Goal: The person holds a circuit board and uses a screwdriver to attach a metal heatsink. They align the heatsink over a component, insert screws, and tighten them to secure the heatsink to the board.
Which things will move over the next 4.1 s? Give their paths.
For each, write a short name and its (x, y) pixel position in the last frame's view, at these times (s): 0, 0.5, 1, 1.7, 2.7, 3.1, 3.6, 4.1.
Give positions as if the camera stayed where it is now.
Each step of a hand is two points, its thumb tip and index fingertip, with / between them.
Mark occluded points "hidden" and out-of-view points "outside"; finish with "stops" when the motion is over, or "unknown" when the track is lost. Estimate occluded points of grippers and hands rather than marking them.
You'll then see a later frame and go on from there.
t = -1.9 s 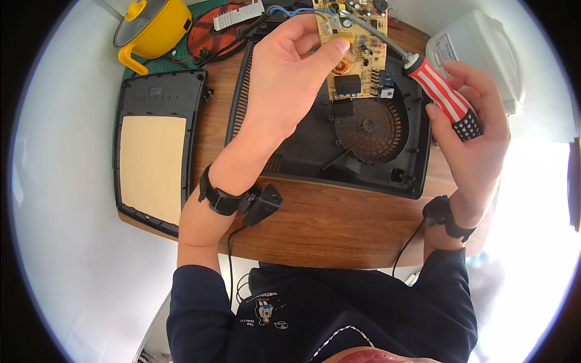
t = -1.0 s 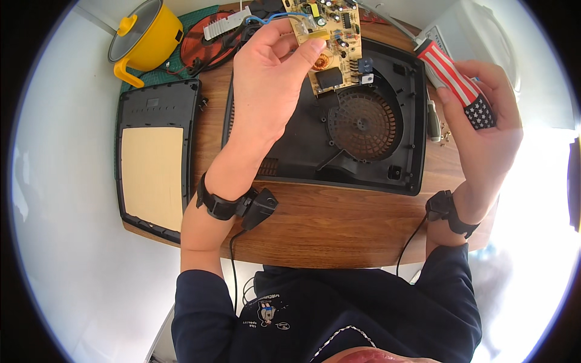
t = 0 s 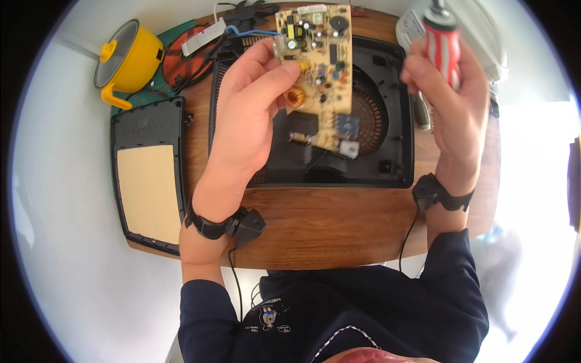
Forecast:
yellow and green circuit board: (317, 78) (332, 98) (337, 95) (339, 70) (351, 68) (349, 63) (345, 65) (346, 67)
stars-and-stripes screwdriver: (441, 41) (383, 39) (392, 36) (384, 34) (394, 41) (391, 42) (387, 45) (389, 46)
left hand: (290, 60)/(304, 44) (304, 77)/(330, 61) (320, 74)/(332, 59) (328, 72)/(320, 39) (317, 73)/(304, 67) (332, 84)/(323, 71) (325, 85)/(321, 65) (327, 83)/(323, 73)
right hand: (417, 58)/(413, 47) (370, 56)/(357, 44) (372, 52)/(369, 42) (363, 63)/(359, 35) (368, 59)/(375, 37) (364, 62)/(379, 37) stops

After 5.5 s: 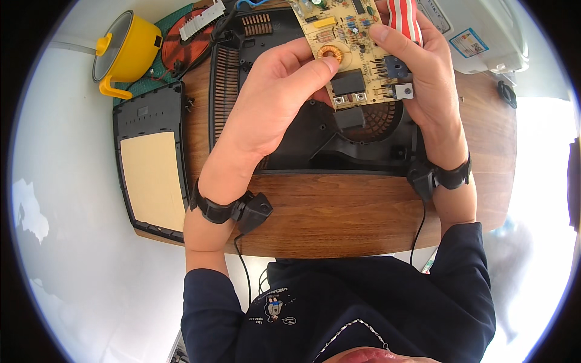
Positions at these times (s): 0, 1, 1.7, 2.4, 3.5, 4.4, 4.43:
stars-and-stripes screwdriver: (403, 14) (404, 16) (402, 16) (401, 15) (378, 15) (406, 17) (406, 17)
left hand: (333, 57)/(351, 52) (332, 60)/(348, 52) (320, 62)/(347, 48) (324, 67)/(347, 45) (309, 38)/(346, 51) (323, 48)/(333, 54) (323, 48)/(332, 54)
right hand: (376, 25)/outside (375, 25)/outside (374, 24)/(368, 0) (376, 24)/(365, 2) (372, 27)/(356, 24) (381, 19)/outside (380, 20)/outside

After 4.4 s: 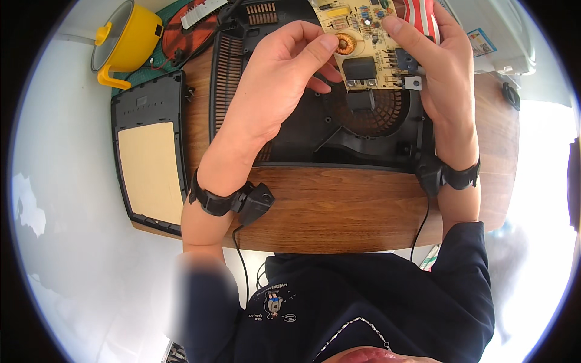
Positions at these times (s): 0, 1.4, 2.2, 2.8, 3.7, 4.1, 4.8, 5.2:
yellow and green circuit board: (364, 34) (364, 36) (372, 41) (373, 42) (371, 41) (366, 41) (352, 38) (349, 36)
stars-and-stripes screwdriver: (419, 13) (413, 13) (416, 13) (420, 15) (421, 17) (420, 18) (405, 20) (395, 23)
left hand: (333, 39)/(341, 45) (327, 35)/(338, 51) (341, 48)/(341, 56) (340, 48)/(340, 59) (342, 47)/(342, 60) (334, 48)/(338, 61) (344, 59)/(337, 46) (332, 52)/(321, 34)
right hand: (394, 13)/outside (389, 12)/outside (396, 12)/outside (396, 13)/outside (395, 14)/outside (392, 15)/outside (369, 30)/(378, 3) (358, 37)/(375, 11)

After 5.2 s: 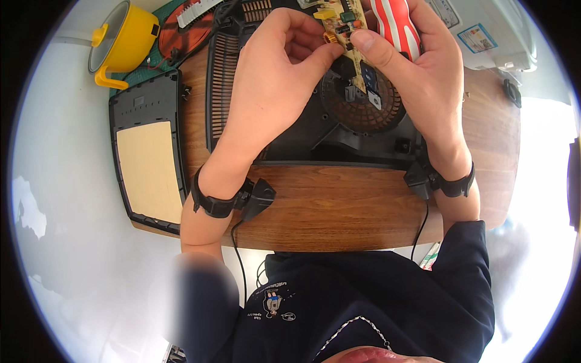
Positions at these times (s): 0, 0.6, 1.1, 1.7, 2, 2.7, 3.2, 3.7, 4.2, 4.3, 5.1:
yellow and green circuit board: (346, 33) (358, 31) (360, 25) (309, 9) (311, 5) (312, 4) (319, 10) (316, 10) (317, 9) (317, 9) (331, 12)
stars-and-stripes screwdriver: (392, 18) (414, 15) outside (419, 43) (416, 43) (416, 39) (421, 40) (417, 43) (423, 36) (426, 34) (441, 48)
left hand: (328, 48)/(318, 31) (337, 48)/(330, 33) (336, 36)/(359, 31) (315, 40)/(311, 14) (314, 41)/(310, 11) (316, 42)/(312, 12) (318, 44)/(317, 16) (316, 42)/(316, 15) (316, 41)/(318, 13) (317, 40)/(318, 13) (308, 35)/(325, 10)
right hand: (354, 33)/(372, 6) (379, 13)/outside (393, 9)/outside (429, 64)/(440, 37) (424, 64)/(434, 40) (434, 57)/(444, 37) (440, 57)/(449, 35) (438, 59)/(448, 38) (445, 60)/(455, 35) (447, 58)/(458, 34) (466, 76)/(477, 50)

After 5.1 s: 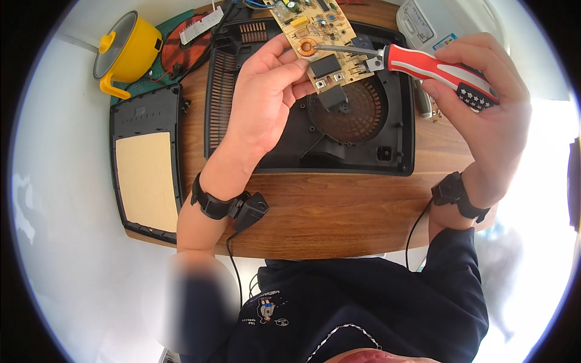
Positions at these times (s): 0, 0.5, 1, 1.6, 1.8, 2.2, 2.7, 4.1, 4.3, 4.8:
yellow and green circuit board: (320, 34) (316, 37) (315, 39) (306, 33) (287, 33) (254, 58) (260, 68) (275, 77) (278, 76) (259, 51)
stars-and-stripes screwdriver: (413, 62) (411, 61) (405, 64) (476, 25) (483, 28) (508, 49) (536, 81) (503, 54) (508, 56) (517, 71)
left hand: (299, 56)/(315, 33) (288, 47)/(311, 33) (289, 46)/(309, 33) (281, 44)/(300, 33) (253, 43)/(272, 31) (234, 64)/(242, 51) (244, 71)/(252, 63) (272, 82)/(252, 66) (275, 83)/(250, 58) (281, 59)/(248, 47)
right hand: (436, 83)/(444, 59) (433, 82)/(440, 58) (428, 83)/(434, 59) (494, 31)/(476, 13) (506, 25)/(470, 6) (524, 39)/(492, 13) unknown

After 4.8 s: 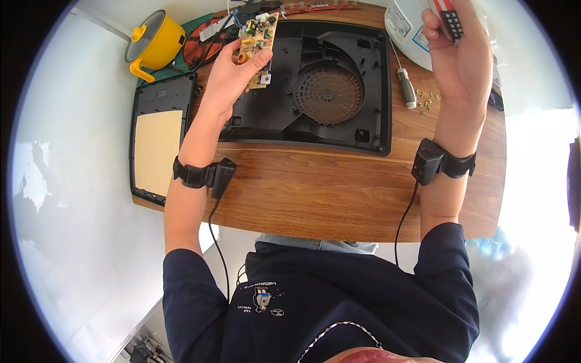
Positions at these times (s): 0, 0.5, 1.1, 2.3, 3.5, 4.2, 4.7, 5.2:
yellow and green circuit board: (257, 47) (224, 40) (181, 25) (157, 32) (202, 22) (265, 28) (241, 21) (164, 39)
stars-and-stripes screwdriver: (443, 7) outside outside (313, 87) stops
left hand: (271, 51)/(251, 45) (211, 39)/(261, 28) (169, 28)/(206, 1) (154, 27)/outside (198, 18)/(245, 3) (249, 19)/(277, 24) (231, 20)/(252, 19) (157, 37)/(184, 6)
right hand: outside outside (372, 9)/(373, 11) (319, 98)/(334, 91) (434, 80)/(437, 76) (313, 17)/(322, 20) (308, 6)/(313, 11) (247, 6)/(265, 9)

